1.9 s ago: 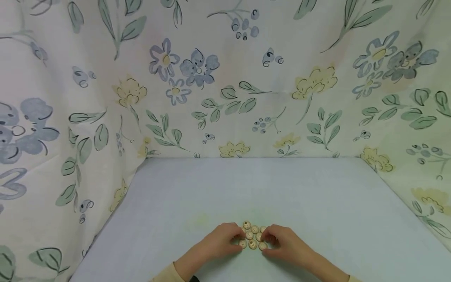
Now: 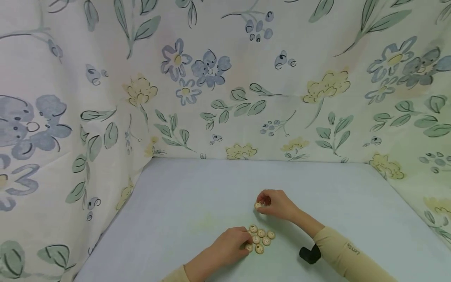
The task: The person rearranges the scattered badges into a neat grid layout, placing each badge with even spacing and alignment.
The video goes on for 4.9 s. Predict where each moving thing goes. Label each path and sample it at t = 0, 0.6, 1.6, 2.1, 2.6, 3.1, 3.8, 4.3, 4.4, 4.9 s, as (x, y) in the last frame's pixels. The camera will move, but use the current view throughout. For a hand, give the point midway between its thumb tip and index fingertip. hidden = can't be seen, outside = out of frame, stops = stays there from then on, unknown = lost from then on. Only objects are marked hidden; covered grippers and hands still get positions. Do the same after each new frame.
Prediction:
round cream badge: (258, 205) (240, 182) (231, 167) stops
right hand: (258, 208) (241, 183) (232, 168) (232, 168) (236, 168) (254, 173) (269, 211) (276, 232) (276, 234) (273, 238)

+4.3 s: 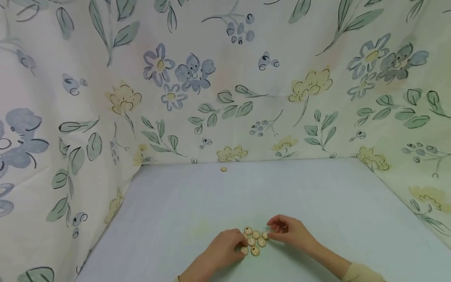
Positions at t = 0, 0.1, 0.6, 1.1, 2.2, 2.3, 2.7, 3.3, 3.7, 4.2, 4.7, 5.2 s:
round cream badge: (266, 235) (266, 235) (266, 235) (266, 235) (266, 235) (266, 235) (266, 234) (266, 226) (260, 207) (250, 184) (246, 172) (245, 170)
right hand: (268, 232) (269, 235) (266, 239) (265, 239) (265, 239) (265, 239) (266, 238) (266, 229) (260, 209) (250, 186) (247, 175) (246, 171)

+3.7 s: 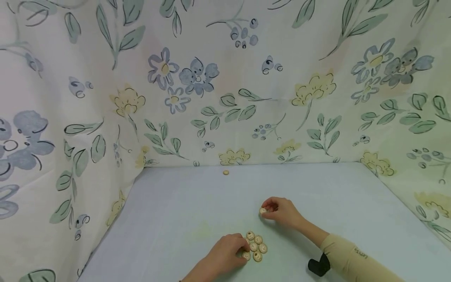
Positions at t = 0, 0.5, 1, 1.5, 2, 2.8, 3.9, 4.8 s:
round cream badge: (263, 211) (252, 188) (249, 176) stops
right hand: (263, 213) (252, 189) (249, 178) (249, 174) (248, 174) (250, 174) (265, 202) (266, 244)

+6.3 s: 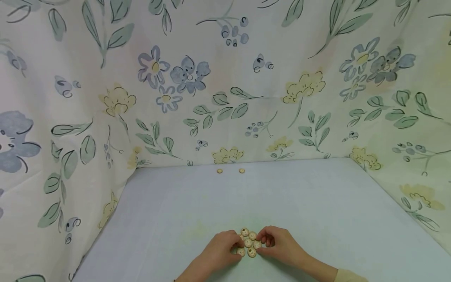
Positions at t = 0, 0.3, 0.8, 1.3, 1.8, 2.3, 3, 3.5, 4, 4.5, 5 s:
round cream badge: (257, 244) (257, 245) (258, 243) (260, 234) (261, 211) (263, 192) (261, 174) stops
right hand: (257, 248) (257, 248) (258, 247) (260, 237) (261, 214) (263, 194) (262, 175) stops

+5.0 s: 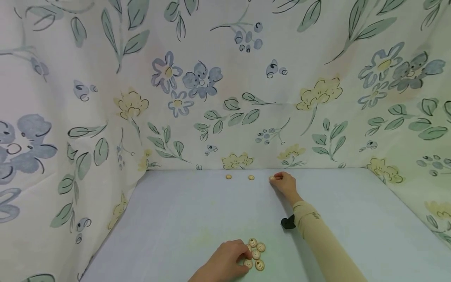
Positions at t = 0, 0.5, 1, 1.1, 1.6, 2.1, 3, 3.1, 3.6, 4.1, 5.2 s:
round cream badge with dark spot: (259, 265) (259, 265) (259, 265) (259, 265) (259, 265) (259, 265) (259, 265) (259, 265) (260, 263) (260, 264) (262, 244)
right hand: (274, 180) (276, 181) (276, 189) (275, 192) (269, 216) (267, 241) (261, 265) (260, 265) (259, 266) (260, 267) (262, 248)

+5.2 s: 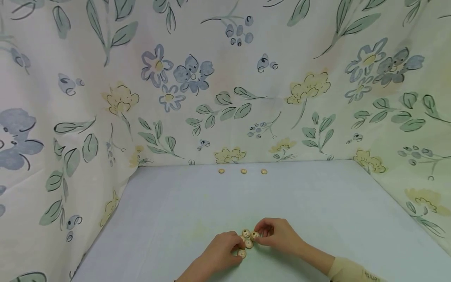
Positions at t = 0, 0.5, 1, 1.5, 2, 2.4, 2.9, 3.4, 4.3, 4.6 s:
round cream badge with dark spot: (255, 235) (252, 211) (235, 194) (223, 187) stops
right hand: (255, 238) (252, 214) (235, 197) (222, 189) (219, 189) (219, 189) (219, 188) (225, 188) (249, 205) (252, 213)

